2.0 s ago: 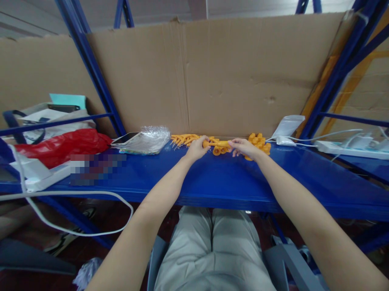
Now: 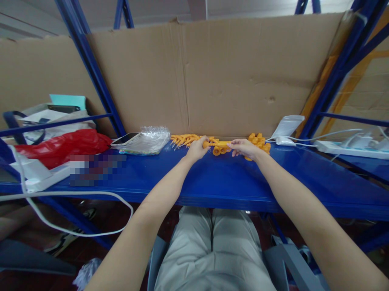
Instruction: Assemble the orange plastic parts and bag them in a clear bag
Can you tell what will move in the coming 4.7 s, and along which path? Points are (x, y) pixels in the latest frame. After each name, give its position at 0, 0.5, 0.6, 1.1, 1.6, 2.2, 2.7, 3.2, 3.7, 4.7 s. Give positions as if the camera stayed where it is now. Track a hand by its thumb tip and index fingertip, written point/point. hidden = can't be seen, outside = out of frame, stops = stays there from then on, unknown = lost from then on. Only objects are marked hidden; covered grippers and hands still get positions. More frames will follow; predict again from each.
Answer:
assembled orange plastic handle with socket: (218, 145) (217, 143) (217, 144) (216, 142) (221, 137) (224, 138) (223, 143) (222, 143) (222, 143) hidden
left hand: (208, 147)/(209, 142) (207, 147)/(208, 142) (207, 147)/(208, 142) (208, 145)/(207, 141) (206, 146)/(207, 133) (207, 148)/(210, 143) stops
right hand: (225, 144)/(227, 146) (225, 144)/(224, 142) (225, 145)/(224, 143) (224, 143)/(224, 143) (226, 141)/(227, 135) (228, 146)/(220, 143) (228, 151)/(222, 138) (227, 155)/(226, 144) (227, 157)/(224, 153) (226, 158)/(224, 154)

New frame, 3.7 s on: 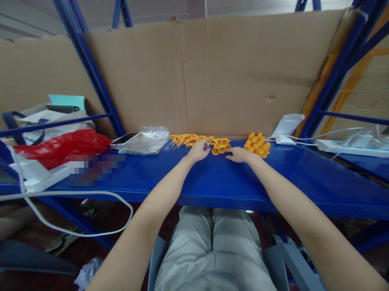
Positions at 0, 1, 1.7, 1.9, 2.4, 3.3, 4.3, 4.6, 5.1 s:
curved orange plastic stem: hidden hidden hidden hidden (199, 137) (207, 154) (204, 139) (202, 136) (201, 139)
orange plastic stem with metal spring: hidden hidden hidden hidden (208, 129) (221, 140) (214, 140) (213, 136) (210, 138)
left hand: (208, 149)/(211, 142) (209, 145)/(212, 143) (204, 142)/(205, 142) (205, 142)/(206, 143) (205, 131)/(204, 132) (213, 138)/(210, 141) (208, 143)/(212, 136) (205, 139)/(208, 131) (202, 140)/(205, 133)
right hand: (226, 157)/(223, 152) (226, 157)/(223, 153) (226, 157)/(224, 154) (226, 157)/(224, 154) (226, 157)/(224, 154) (216, 151)/(213, 146) (217, 140)/(216, 139) (220, 134)/(223, 136) (240, 145)/(240, 144)

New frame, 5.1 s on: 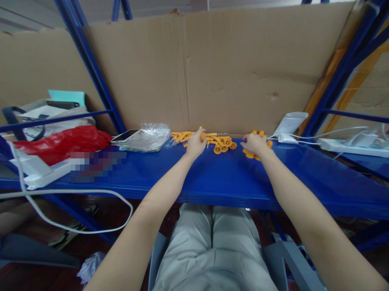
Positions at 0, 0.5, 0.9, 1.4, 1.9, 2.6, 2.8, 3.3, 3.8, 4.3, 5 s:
curved orange plastic stem: (202, 137) (203, 137) (203, 137) (204, 138) (208, 140) (209, 141) stops
orange plastic socket: hidden (246, 144) (239, 147) (241, 140) (236, 142) (235, 142) (231, 140) (226, 140) stops
left hand: (203, 138)/(206, 131) (204, 139)/(207, 132) (205, 140)/(207, 132) (205, 140)/(208, 133) (206, 142)/(210, 136) (206, 143)/(209, 138) (208, 142)/(211, 137) (207, 144)/(209, 138) stops
right hand: (242, 143)/(241, 142) (245, 147)/(240, 142) (237, 150)/(234, 145) (237, 145)/(237, 136) (236, 144)/(232, 141) (236, 144)/(231, 140) (231, 143)/(227, 138) (229, 142)/(227, 136) (228, 137)/(229, 140) (226, 137)/(231, 146) (226, 136)/(233, 147)

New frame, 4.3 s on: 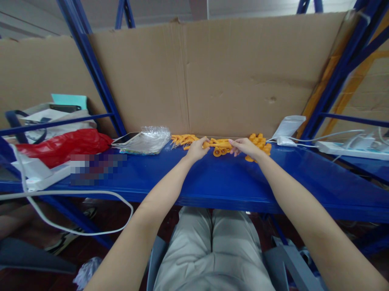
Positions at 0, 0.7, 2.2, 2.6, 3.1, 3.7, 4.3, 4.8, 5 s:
left hand: (208, 148)/(209, 142) (208, 148)/(209, 142) (215, 151)/(214, 145) (216, 150)/(214, 145) stops

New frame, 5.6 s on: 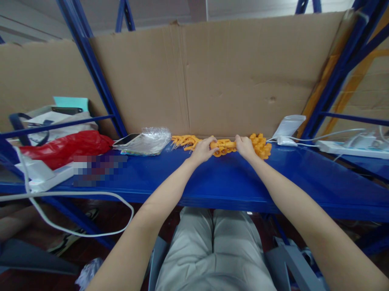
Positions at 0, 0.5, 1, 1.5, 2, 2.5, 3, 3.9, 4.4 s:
curved orange plastic stem: (216, 145) (211, 145) (209, 145) (209, 145) (212, 145) (211, 143) (221, 140) (224, 137) (224, 137)
orange plastic socket: (232, 145) (226, 145) (223, 145) (223, 143) (227, 144) (224, 142) (229, 143) (232, 138) (232, 138)
left hand: (217, 148)/(216, 144) (209, 149)/(209, 144) (206, 149)/(206, 144) (210, 148)/(208, 144) (211, 147)/(212, 144) (208, 147)/(209, 143) (215, 153)/(219, 151) (219, 153)/(220, 147) (209, 143)/(214, 138)
right hand: (236, 134)/(232, 145) (232, 135)/(228, 144) (221, 146)/(225, 144) (224, 144)/(224, 145) (229, 138)/(229, 147) (224, 145)/(224, 142) (229, 146)/(223, 140) (227, 154)/(220, 144) (227, 154)/(222, 145)

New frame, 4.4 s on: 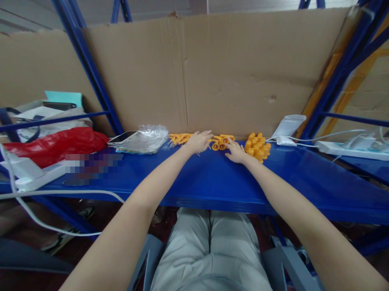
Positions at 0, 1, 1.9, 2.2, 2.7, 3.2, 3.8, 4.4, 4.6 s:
clear plastic bag with colorful header: hidden (152, 125) (196, 147) (199, 148) (197, 148) (192, 149) (185, 151) (187, 150) (188, 148)
left hand: (208, 142)/(212, 137) (159, 134)/(159, 130) (192, 153)/(190, 157) (195, 149)/(193, 152) (195, 154)/(196, 153) (192, 149)/(196, 148) (210, 152)/(206, 151) (209, 149)/(208, 153) (208, 147)/(207, 151)
right hand: (225, 153)/(220, 143) (225, 154)/(221, 144) (224, 154)/(221, 144) (225, 151)/(221, 142) (217, 148)/(215, 153) (213, 158)/(206, 151) (211, 159)/(208, 160) (210, 159)/(205, 157) (210, 161)/(203, 151)

